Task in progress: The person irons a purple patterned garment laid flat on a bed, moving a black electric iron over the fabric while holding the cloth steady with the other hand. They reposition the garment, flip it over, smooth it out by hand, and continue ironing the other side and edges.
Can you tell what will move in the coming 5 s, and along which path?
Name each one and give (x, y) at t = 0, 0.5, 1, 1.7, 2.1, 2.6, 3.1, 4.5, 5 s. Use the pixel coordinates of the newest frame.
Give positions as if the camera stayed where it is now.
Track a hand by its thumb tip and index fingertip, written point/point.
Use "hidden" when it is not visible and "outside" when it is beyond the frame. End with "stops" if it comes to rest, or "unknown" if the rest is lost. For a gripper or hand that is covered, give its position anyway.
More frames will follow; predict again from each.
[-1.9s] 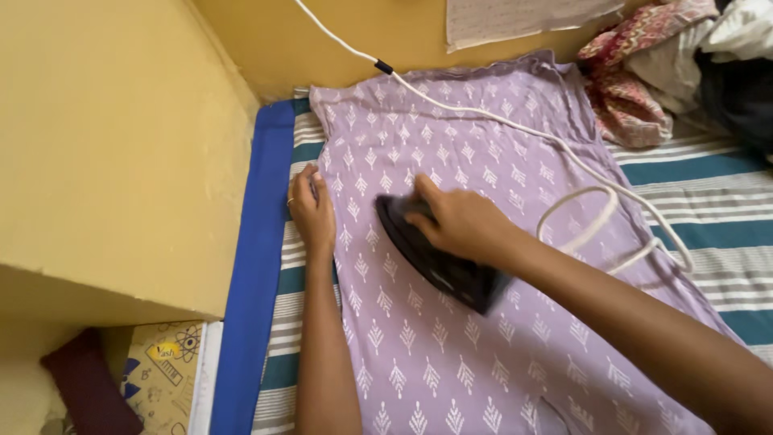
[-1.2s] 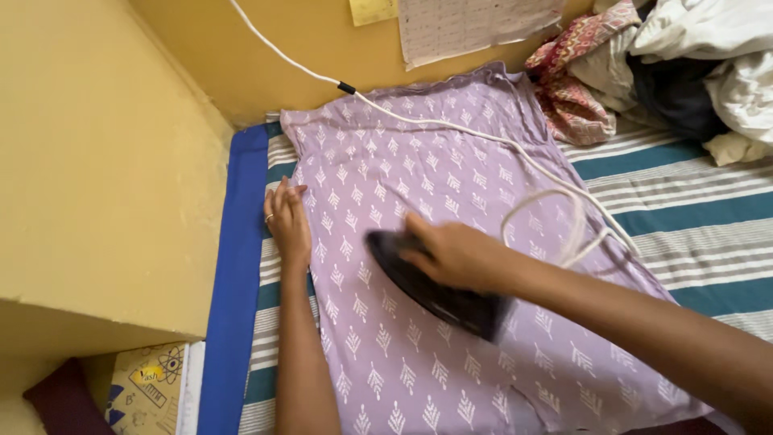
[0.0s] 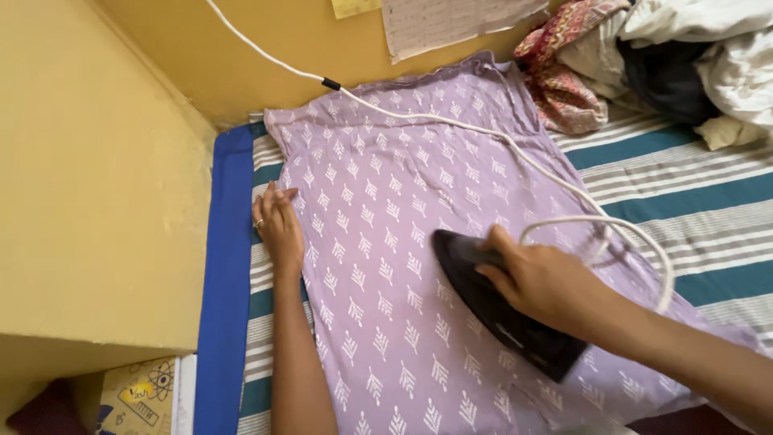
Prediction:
black electric iron: (507, 304) (445, 181) (533, 297) (483, 168) (496, 195) (496, 195) (496, 195) (509, 217) (511, 199)
white power cord: (477, 129) (477, 129) (477, 129) (477, 129) (477, 129) (498, 120) (489, 131) (285, 248) (290, 261)
left hand: (282, 194)/(295, 192) (284, 187)/(300, 188) (283, 192)/(297, 193) (290, 186)/(303, 185) (287, 183)/(302, 182) (288, 182)/(301, 182) (289, 183)/(302, 183) (234, 216)/(223, 216) (494, 314)/(486, 302)
right hand: (477, 270)/(491, 246) (414, 129)/(427, 114) (509, 257)/(523, 236) (455, 114)/(469, 101) (564, 120)/(567, 106) (635, 191)/(622, 194) (641, 99)/(637, 68) (514, 210)/(498, 158) (519, 186)/(507, 137)

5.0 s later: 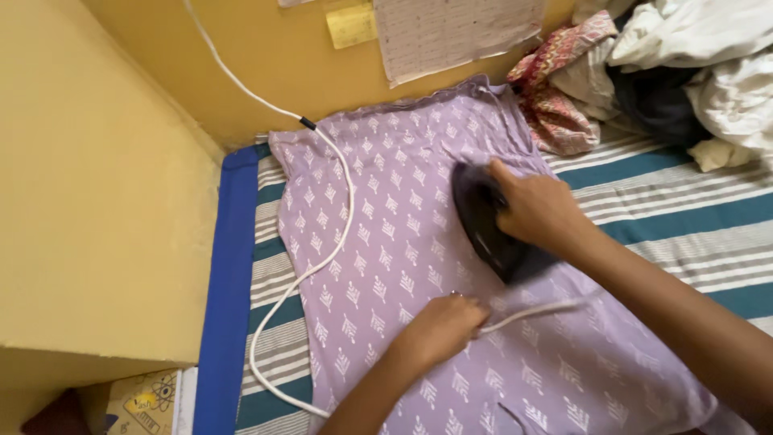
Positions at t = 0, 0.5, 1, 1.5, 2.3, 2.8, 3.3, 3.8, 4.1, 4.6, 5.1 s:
black electric iron: (500, 225) (555, 281) (540, 213) (569, 271) (552, 229) (550, 168) (624, 273) (577, 204) (548, 154) (550, 162) (550, 162)
purple patterned garment: (447, 266) (447, 266) (447, 266) (447, 266) (406, 222) (440, 263) stops
red and pink patterned cloth: (552, 89) (552, 89) (552, 89) (552, 89) (552, 89) (552, 89) (552, 89) (552, 89) (552, 89) (556, 69) (549, 70)
left hand: (485, 339)/(477, 327) (485, 345)/(485, 339) (443, 258)/(435, 228) (466, 179)/(482, 161) (516, 108)/(521, 104) (496, 186)/(488, 166) (511, 229)/(493, 196) (539, 270)/(513, 224) (539, 267)/(512, 223) (537, 280)/(525, 257) (541, 296)/(541, 270)
right hand: (507, 213)/(494, 166) (571, 270)/(549, 226) (548, 196)/(536, 155) (584, 263)/(567, 217) (571, 217)/(562, 183) (545, 149)/(541, 99) (637, 264)/(626, 214) (587, 188)/(580, 141) (543, 134)/(546, 85) (579, 155)/(582, 141) (573, 134)/(581, 129)

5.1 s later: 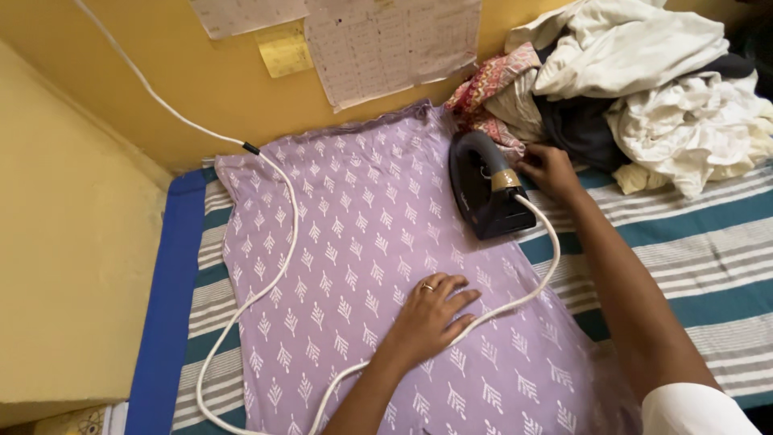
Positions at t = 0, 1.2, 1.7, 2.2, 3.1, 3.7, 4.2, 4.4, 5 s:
black electric iron: (489, 186) (500, 219) (639, 233) (634, 241) stops
white power cord: (239, 313) (239, 313) (239, 313) (239, 313) (239, 313) (239, 313) (239, 313) (239, 313) (207, 307)
left hand: (474, 320)/(476, 294) (498, 354)/(504, 303) (303, 335)/(294, 324) (179, 414)/(163, 406) (156, 424)/outside outside/(189, 432) outside/(254, 427) outside (243, 318)/(211, 305)
right hand: (510, 161)/(517, 155) (492, 194)/(495, 158) (678, 209)/(670, 210) (612, 296)/(616, 285) (655, 375)/(638, 400) (647, 388)/(621, 392) (618, 414)/(609, 395) (643, 396)/(649, 398) (525, 294)/(547, 281)

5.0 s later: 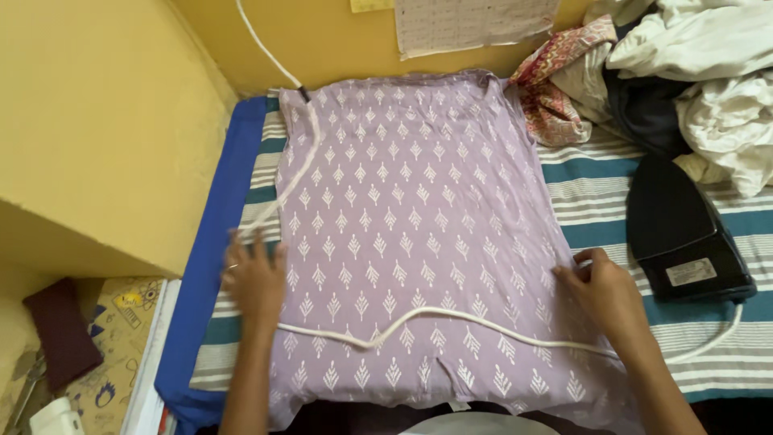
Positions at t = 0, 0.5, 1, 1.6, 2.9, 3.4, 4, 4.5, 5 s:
purple patterned garment: (423, 248) (419, 244) (422, 246) (431, 269) (418, 256) (423, 251) (428, 253) (417, 255) (423, 259)
white power cord: (251, 230) (215, 207) stops
red and pink patterned cloth: (551, 85) (551, 85) (551, 85) (551, 85) (550, 74) stops
left hand: (282, 245)/(255, 229) (301, 216)/(278, 225) (290, 233)/(280, 221) (290, 307)/(284, 304) (305, 156)/(301, 146) (300, 160)/(291, 149) (301, 158)/(285, 143) (293, 158)/(281, 150) (322, 163)/(314, 154)
right hand: (555, 269)/(579, 263) (529, 201)/(550, 202) (567, 203)/(573, 190) (590, 258)/(590, 247) (500, 120)/(496, 105) (480, 108)/(480, 85) (531, 159)/(530, 146) (532, 163)/(540, 159) (539, 152)/(547, 148)

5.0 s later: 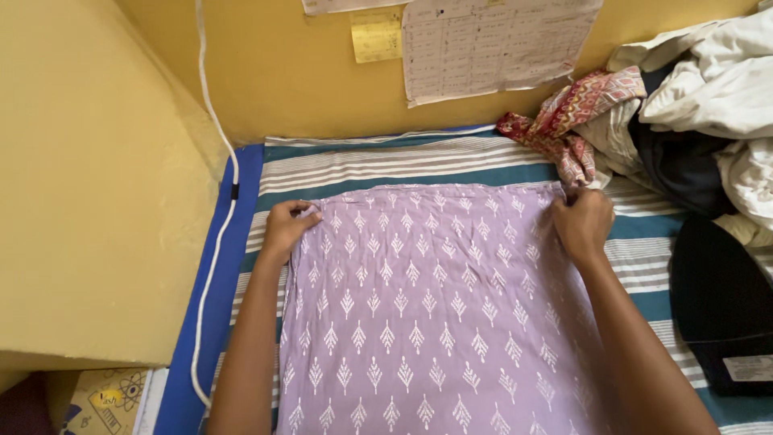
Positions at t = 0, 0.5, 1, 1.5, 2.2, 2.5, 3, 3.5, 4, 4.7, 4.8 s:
black electric iron: (725, 312) (725, 312) (725, 312) (725, 312) (725, 312) (725, 312) (725, 312) (725, 312) (703, 287) (604, 324) (572, 327)
purple patterned garment: (435, 312) (432, 311) (435, 306) (425, 290) (411, 278) (417, 283) (431, 308) stops
left hand: (325, 214)/(316, 203) (312, 211)/(315, 216) (306, 207)/(311, 213) (254, 178)/(244, 167) (256, 195)/(244, 187) (264, 198)/(261, 189) (426, 225)/(421, 201) (475, 300)/(472, 262) (540, 394)/(539, 337) outside/(539, 409) outside/(539, 415)
right hand: (559, 199)/(566, 194) (554, 189)/(565, 190) (568, 178)/(575, 183) (581, 146)/(583, 142) (543, 153)/(546, 142) (544, 145)/(543, 131) (513, 169)/(514, 135) (580, 288)/(564, 277) (764, 308)/(761, 330) (622, 323)/(611, 279) (579, 323)/(566, 280)

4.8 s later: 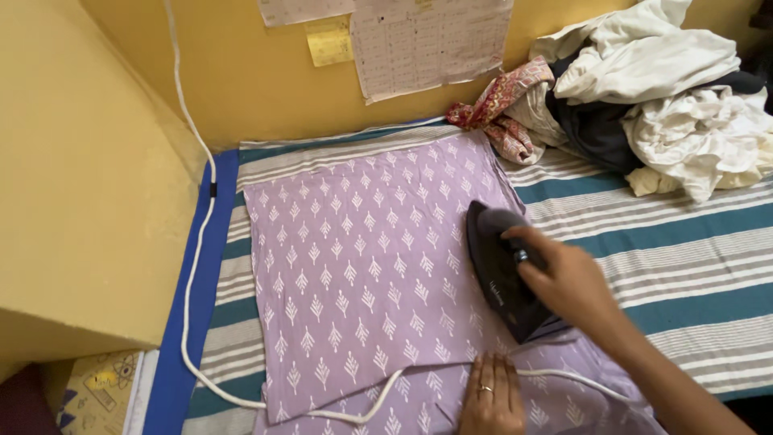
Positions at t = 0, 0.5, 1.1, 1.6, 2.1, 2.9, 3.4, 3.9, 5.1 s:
black electric iron: (517, 272) (488, 198) (495, 216) (502, 247) (478, 174) (483, 181) (492, 199) (496, 212) (472, 211)
white power cord: (186, 302) (186, 302) (189, 315) (187, 311) (187, 311) (180, 361) (175, 359) (184, 287) (184, 287)
left hand: (510, 385)/(505, 362) (515, 370)/(509, 368) outside (455, 311)/(449, 280) (430, 268)/(420, 234) outside/(455, 425) (300, 328)/(312, 315) (418, 286)/(415, 251) (422, 290)/(413, 252)
right hand: (521, 265)/(508, 232) (487, 177)/(481, 155) (489, 200)/(482, 181) (494, 222)/(492, 192) (470, 143)/(473, 122) (476, 157)/(476, 131) (482, 178)/(480, 150) (489, 188)/(486, 159) (465, 190)/(462, 162)

